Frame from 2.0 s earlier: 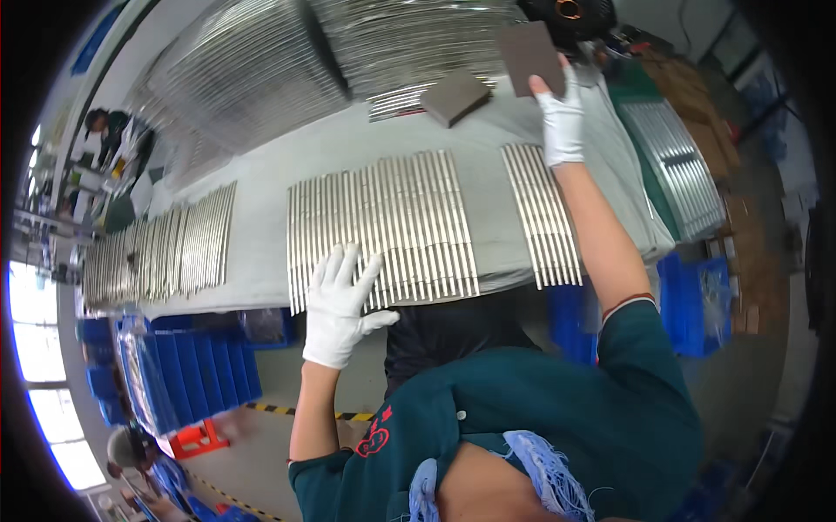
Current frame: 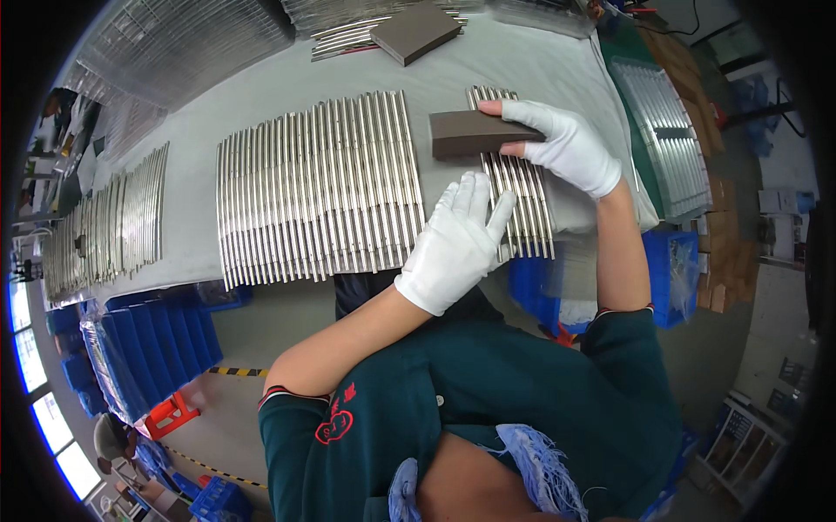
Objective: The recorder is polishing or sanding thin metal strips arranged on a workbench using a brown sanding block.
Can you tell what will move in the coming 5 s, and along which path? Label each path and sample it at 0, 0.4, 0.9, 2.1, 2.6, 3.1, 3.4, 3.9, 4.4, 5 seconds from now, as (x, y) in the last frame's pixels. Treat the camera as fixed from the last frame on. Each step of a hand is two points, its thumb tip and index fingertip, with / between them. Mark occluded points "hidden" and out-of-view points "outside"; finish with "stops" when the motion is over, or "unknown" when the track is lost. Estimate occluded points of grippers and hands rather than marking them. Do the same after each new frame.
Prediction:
brown sanding block: (478, 133) (502, 142) (460, 72) (455, 21) (417, 54) (467, 10) (491, 6) (492, 4) (494, 3) (501, 1)
row of thin shiny metal strips: (317, 191) (317, 191) (317, 191) (344, 186) (344, 187) (354, 181) (350, 181) (350, 182) (325, 186) (319, 187)
left hand: (500, 244)/(506, 188) (505, 248)/(505, 189) (494, 243)/(505, 188) (506, 288)/(523, 218) (507, 262)/(512, 206) (466, 294)/(468, 199) (500, 307)/(513, 208) (491, 312)/(497, 213) (523, 322)/(544, 216) (495, 282)/(482, 181)
right hand: (517, 154)/(495, 106) (531, 161)/(509, 115) (496, 105)/(480, 37) (497, 32)/(465, 17) (449, 53)/(439, 27) (506, 22)/(475, 4) (529, 19)/(499, 1) (529, 19)/(502, 2) (529, 22)/(499, 7) (536, 22)/(507, 4)

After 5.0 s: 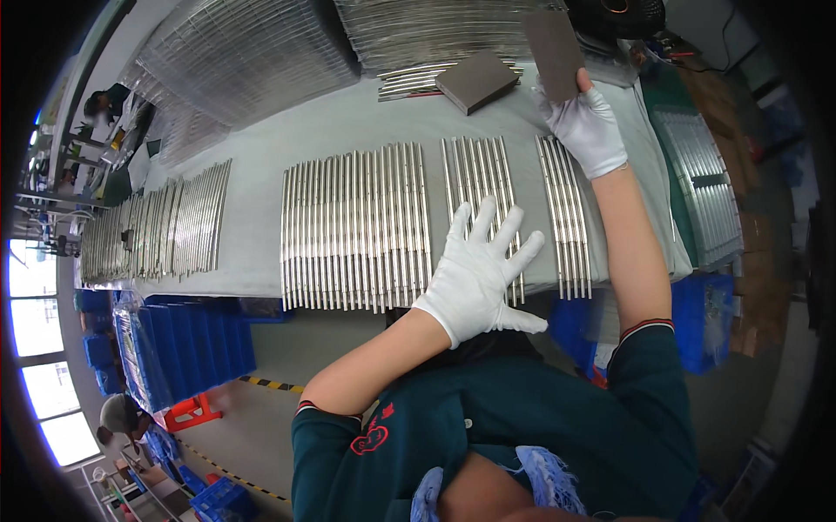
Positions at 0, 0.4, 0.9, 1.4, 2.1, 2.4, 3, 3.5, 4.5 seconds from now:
brown sanding block: (554, 54) (555, 53) (546, 58) (551, 56) (564, 55) (555, 56) (556, 55) (534, 64) (573, 54)
row of thin shiny metal strips: (385, 226) (387, 228) (376, 229) (382, 232) (454, 218) stops
left hand: (539, 326)/(533, 231) (543, 326)/(539, 234) (542, 325)/(540, 236) (430, 261)/(395, 198) (350, 229)/(301, 189) (385, 236)/(345, 192) (239, 234)/(295, 183) (241, 231)/(306, 184) (377, 164)/(359, 121)
right hand: (586, 75)/(559, 56) (587, 73)/(563, 59) (573, 78)/(553, 64) (579, 77)/(561, 64) (588, 74)/(571, 62) (561, 75)/(585, 49) (560, 80)/(594, 52) (539, 87)/(568, 55) (576, 70)/(603, 50)

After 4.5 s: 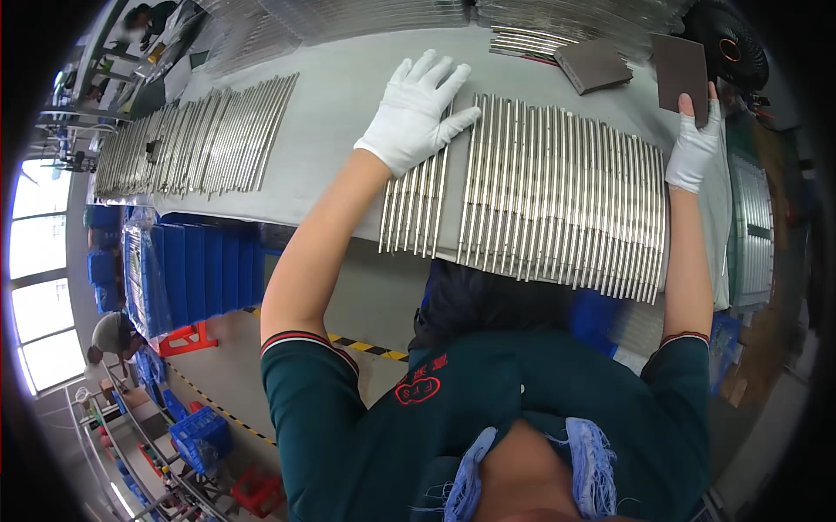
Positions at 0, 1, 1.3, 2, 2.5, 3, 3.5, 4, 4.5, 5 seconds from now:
brown sanding block: (681, 74) (676, 69) (673, 71) (665, 80) (665, 80) (671, 72) (669, 68) (661, 65) stops
row of thin shiny metal strips: (536, 193) (536, 192) (541, 198) (537, 191) (539, 190) (528, 188) (530, 188) (503, 183) (510, 186) (530, 192)
left hand: (477, 115)/(463, 66) (475, 112)/(461, 59) (593, 168)/(595, 115) (561, 157)/(559, 105) (599, 184)/(606, 132) (657, 245)/(669, 200) (582, 256)/(602, 208) (614, 310)/(638, 259) (583, 319)/(617, 255) (591, 329)/(629, 269)
right hand: (683, 91)/(706, 82) (678, 90)/(699, 80) (676, 89)/(698, 80) (666, 86)/(690, 76) (666, 84)/(691, 72) (673, 83)/(699, 72) (671, 82)/(697, 72) (662, 84)/(687, 70) (653, 84)/(675, 67) (658, 85)/(680, 71)

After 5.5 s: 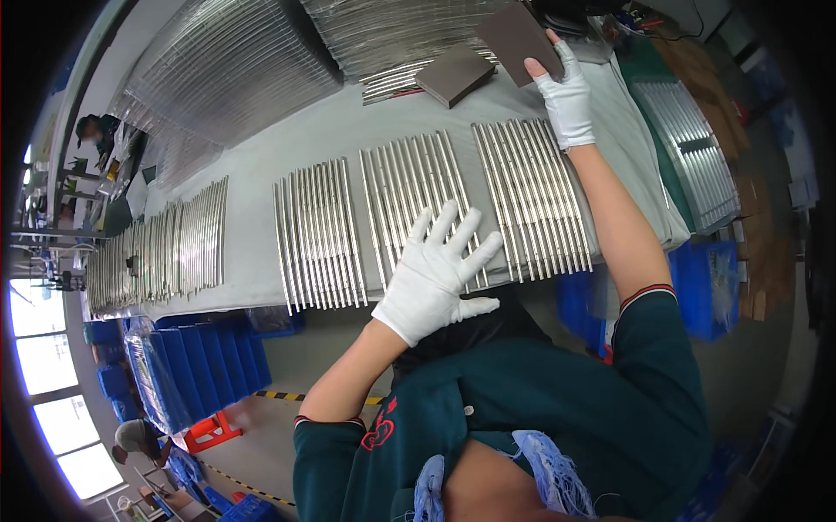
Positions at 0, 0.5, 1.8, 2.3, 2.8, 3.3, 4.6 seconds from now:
brown sanding block: (519, 43) (521, 41) (513, 46) (518, 47) (520, 45) (519, 45) (597, 99)
row of thin shiny metal strips: (425, 213) (453, 210) (446, 209) (452, 209) (454, 211) (453, 210) (427, 214)
left hand: (494, 303)/(494, 233) (328, 244)/(284, 217) (343, 156)/(334, 132) (362, 147)/(361, 142) (399, 141)/(398, 135) (402, 144)/(401, 135) (398, 304)/(361, 243)
right hand: (525, 59)/(544, 33) (533, 59)/(550, 33) (527, 63)/(547, 32) (531, 63)/(550, 34) (533, 61)/(552, 32) (530, 62)/(549, 31) (341, 113)/(338, 114)

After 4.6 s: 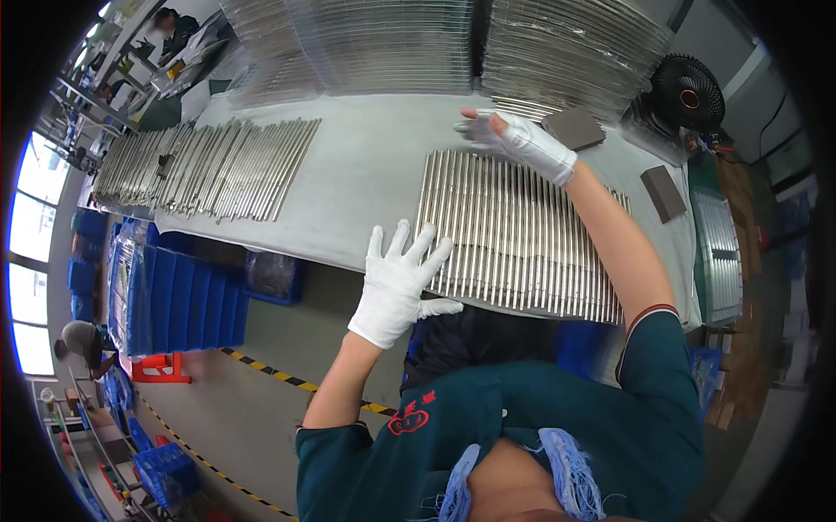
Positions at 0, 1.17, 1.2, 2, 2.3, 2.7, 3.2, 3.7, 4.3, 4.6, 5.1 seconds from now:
left hand: (457, 308)/(443, 239) (461, 312)/(444, 240) (459, 313)/(439, 241) (427, 319)/(393, 249) (435, 311)/(404, 240) (424, 310)/(384, 240) unknown
right hand: (492, 117)/(462, 115) (508, 111)/(473, 119) (511, 111)/(479, 115) (557, 130)/(527, 133) (563, 136)/(535, 136) (603, 142)/(573, 143) (588, 140)/(557, 142) (574, 137)/(543, 139) (622, 153)/(594, 148) (638, 147)/(634, 127) (654, 187)/(674, 192)

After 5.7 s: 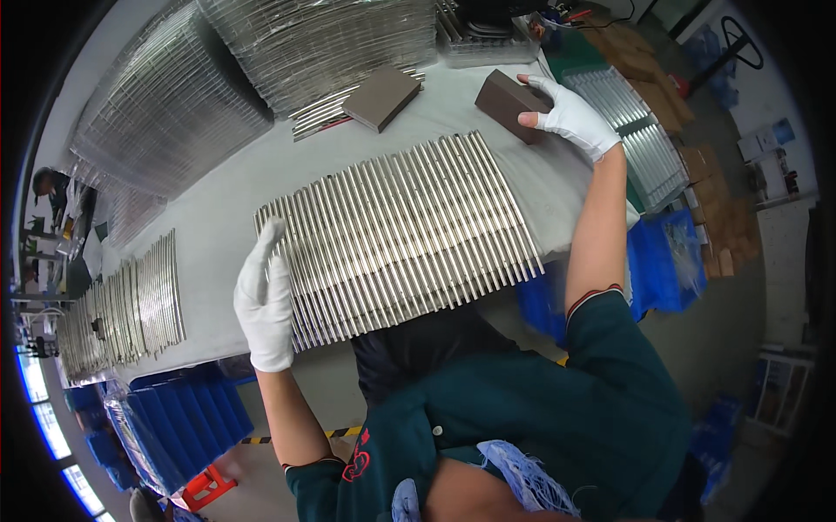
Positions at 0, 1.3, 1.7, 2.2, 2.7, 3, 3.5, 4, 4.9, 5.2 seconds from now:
brown sanding block: (512, 106) (468, 121) (465, 189) (508, 169) (397, 115) (384, 134) (443, 58) (426, 89) (456, 81) (457, 83)
left hand: (283, 256)/(270, 224) (505, 291)/(503, 241) (512, 293)/(504, 247) (511, 290)/(500, 248) (516, 299)/(508, 244) (515, 294)/(516, 240) (275, 231)/(236, 198) (177, 280)/(190, 254) (192, 264)/(205, 241) (194, 264)/(208, 241)
right hand: (515, 122)/(517, 80) (479, 135)/(468, 98) (487, 199)/(458, 165) (531, 176)/(503, 142) (417, 98)/(403, 78) (394, 126)/(379, 104) (467, 52)/(452, 43) (433, 93)/(436, 63) (474, 88)/(481, 63) (475, 92)/(480, 57)

